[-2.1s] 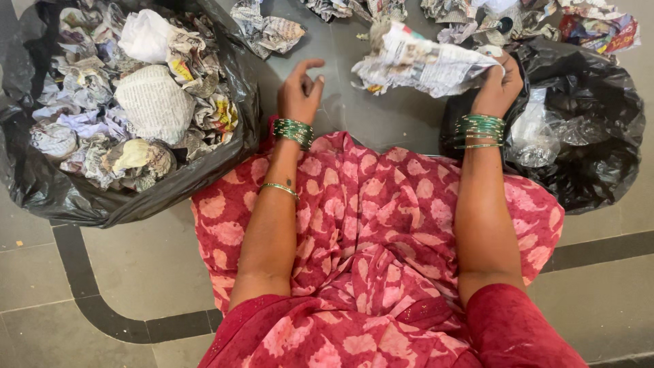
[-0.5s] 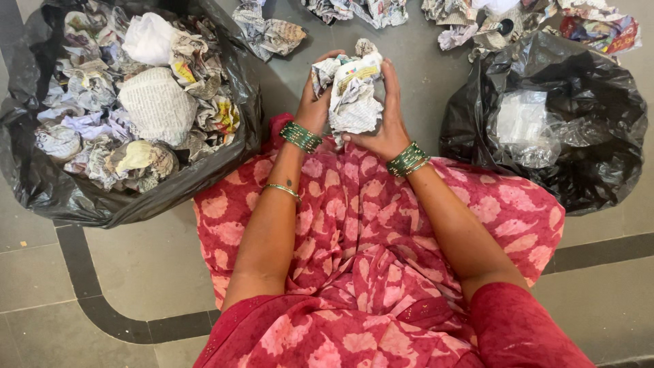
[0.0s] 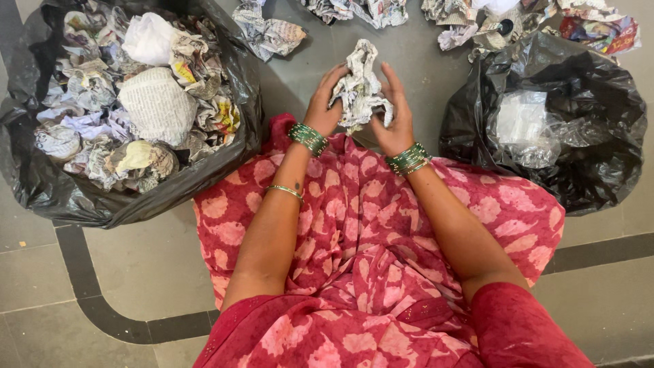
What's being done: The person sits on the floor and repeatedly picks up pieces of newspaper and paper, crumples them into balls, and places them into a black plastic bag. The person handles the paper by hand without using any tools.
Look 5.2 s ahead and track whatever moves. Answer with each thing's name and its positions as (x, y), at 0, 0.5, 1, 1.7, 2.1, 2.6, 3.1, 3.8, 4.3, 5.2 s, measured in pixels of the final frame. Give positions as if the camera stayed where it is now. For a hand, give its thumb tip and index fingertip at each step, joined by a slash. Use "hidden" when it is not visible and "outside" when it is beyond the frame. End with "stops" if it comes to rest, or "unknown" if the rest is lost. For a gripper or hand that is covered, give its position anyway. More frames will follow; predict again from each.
white printed newspaper sheet: (358, 97) (346, 88) (358, 105) (359, 121) (355, 125) (378, 134) (370, 124) (359, 109) (386, 117) hidden
left hand: (339, 97)/(347, 66) (337, 92)/(339, 73) (372, 107)/(369, 89) (353, 93)/(361, 84) (340, 88)/(347, 63) (363, 98)/(368, 82) (378, 107)/(381, 92) (337, 90)/(357, 78) (367, 98)/(374, 83) (371, 106)/(382, 110)
right hand: (370, 114)/(388, 64) (350, 134)/(333, 108) (373, 110)/(369, 97) (362, 118)/(364, 82) (364, 125)/(352, 110) (391, 100)/(379, 117) (383, 102)/(384, 82) (350, 120)/(352, 91) (378, 102)/(376, 97) (377, 110)/(373, 87)

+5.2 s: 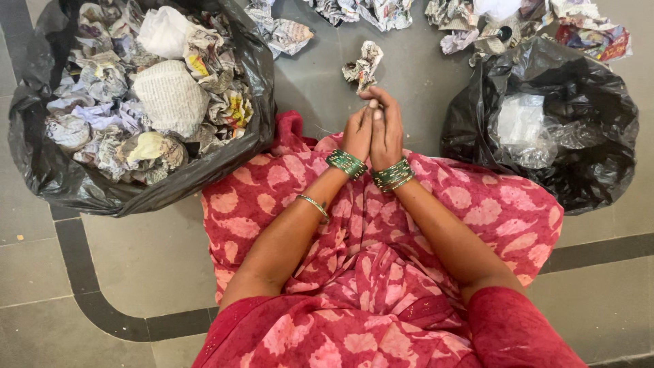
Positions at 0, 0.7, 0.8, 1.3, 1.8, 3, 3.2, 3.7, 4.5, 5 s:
white printed newspaper sheet: hidden (205, 87) (148, 72) hidden hidden (106, 99) stops
newspaper piece with red lettering and yellow patch: (364, 65) (364, 65) (364, 65) (364, 65) (364, 65) (363, 87) (363, 93) (371, 100) (368, 113) (382, 93)
left hand: (371, 106)/(382, 110) (200, 65)/(203, 59) (153, 75)/(144, 51) (173, 93)/(148, 64) (164, 94)/(113, 54) (351, 105)/(347, 89) (346, 108)/(345, 87) (345, 107)/(348, 84) (350, 95)/(343, 85) (362, 107)/(363, 105)
right hand: (379, 110)/(375, 87) (368, 116)/(368, 87) (369, 113)/(371, 82) (362, 111)/(361, 79) (360, 117)/(352, 88) (371, 148)/(360, 126) (381, 118)/(381, 104) (386, 109)/(392, 98) (378, 111)/(379, 106) (391, 99)/(392, 103)

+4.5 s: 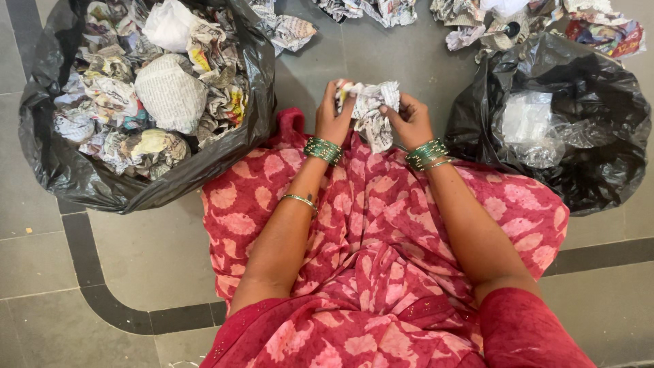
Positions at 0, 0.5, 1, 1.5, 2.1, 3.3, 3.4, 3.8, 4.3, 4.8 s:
newspaper piece with red lettering and yellow patch: (372, 110) (385, 90) (375, 109) (374, 96) (371, 97) (375, 107) stops
left hand: (353, 92)/(347, 83) (366, 105)/(366, 103) (352, 104)/(352, 95) (356, 98)/(360, 98) (356, 98)/(360, 94) (360, 111)/(368, 91) (365, 104)/(369, 91) (364, 103)/(358, 102) (359, 105)/(352, 99) (355, 101)/(347, 96)
right hand: (382, 109)/(383, 103) (394, 97)/(395, 101) (378, 119)/(390, 77) (395, 101)/(402, 79) (380, 111)/(386, 92) (390, 103)/(393, 93) (391, 104)/(394, 95) (396, 101)/(395, 87) (385, 103)/(397, 80) (393, 97)/(395, 93)

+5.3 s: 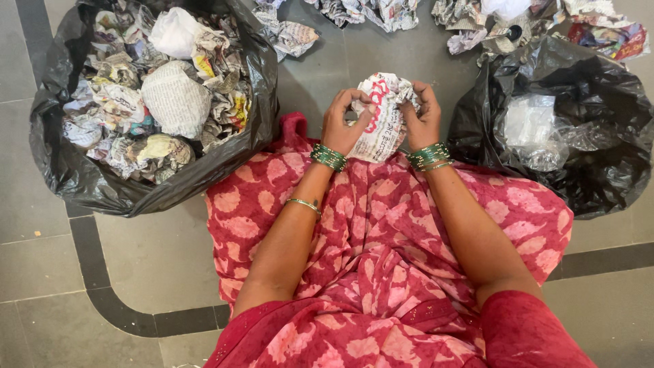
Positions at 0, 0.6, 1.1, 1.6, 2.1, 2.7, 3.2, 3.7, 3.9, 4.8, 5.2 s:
newspaper piece with red lettering and yellow patch: (381, 116) (382, 115) (385, 117) (365, 118) (365, 114) (375, 113) (376, 111) (384, 114) (376, 111) (367, 111) (363, 115)
left hand: (371, 108)/(365, 100) (366, 108)/(368, 97) (369, 121)/(377, 111) (350, 92)/(356, 99) (362, 104)/(338, 84) (374, 114)/(356, 92) (370, 110)/(358, 98) (381, 120)/(375, 97) (373, 114)/(367, 96) (370, 113)/(366, 101) (365, 106)/(358, 110)
right hand: (401, 100)/(406, 87) (397, 100)/(403, 97) (405, 105)/(413, 94) (384, 124)/(382, 119) (384, 117)/(386, 99) (384, 113)/(393, 103) (380, 115)/(385, 103) (390, 115)/(398, 100) (385, 115)/(390, 99) (376, 116)/(375, 104) (373, 115)/(370, 98)

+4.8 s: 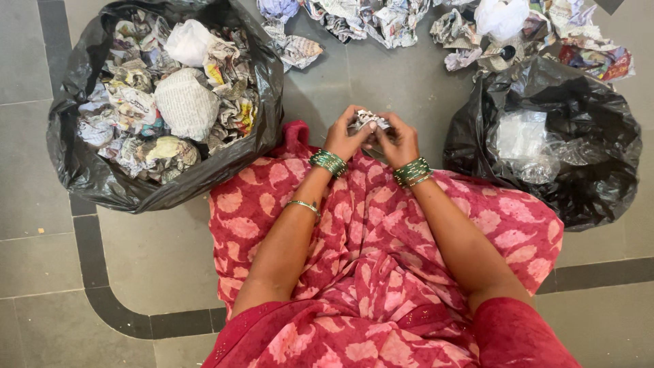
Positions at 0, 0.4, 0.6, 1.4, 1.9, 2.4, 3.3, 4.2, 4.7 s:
newspaper piece with red lettering and yellow patch: (369, 122) (366, 126) (362, 127) (377, 130) (375, 127) (373, 126) hidden (130, 43) (130, 43)
left hand: (372, 124)/(368, 112) (367, 117)/(360, 121) (365, 117)/(358, 116) (369, 139)/(382, 110) (371, 134)/(371, 116) (369, 134)/(370, 114) (194, 95)/(157, 64) (359, 89)/(360, 67) (352, 89)/(345, 68)
right hand: (378, 127)/(377, 115) (375, 126)/(372, 110) (364, 139)/(367, 111) (375, 125)/(378, 122) (377, 121)/(380, 116) (381, 124)/(376, 105) (375, 121)/(375, 103) (373, 126)/(374, 105) (370, 97)/(369, 73)

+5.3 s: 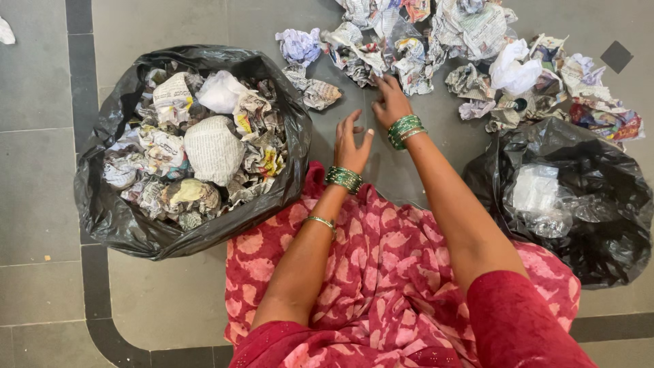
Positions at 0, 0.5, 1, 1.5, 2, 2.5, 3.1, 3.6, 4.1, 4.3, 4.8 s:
narrow twisted newspaper strip: (360, 48) (368, 138) (363, 136) (351, 136) stops
colorful crumpled newspaper piece: (358, 70) (358, 70) (358, 70) (358, 70) (377, 137) (390, 143) (392, 153) (400, 148) (405, 145) (401, 146) (401, 140)
left hand: (370, 132)/(358, 110) (366, 130)/(363, 110) (368, 135)/(341, 108) (372, 137)/(343, 108) (379, 131)/(350, 108) (378, 137)/(371, 119) (370, 132)/(373, 123) (373, 135)/(376, 120) (374, 130)/(381, 117) (398, 162)/(376, 121) (351, 126)/(351, 118)
right hand: (375, 105)/(374, 75) (385, 183)/(381, 159) (394, 120)/(388, 110) (373, 108)/(378, 81) (396, 177)/(390, 158) (420, 153)/(414, 154) (413, 153)/(413, 147) (417, 148)/(422, 143) (428, 143)/(431, 141) (420, 145)/(423, 141) (438, 140)/(442, 135)

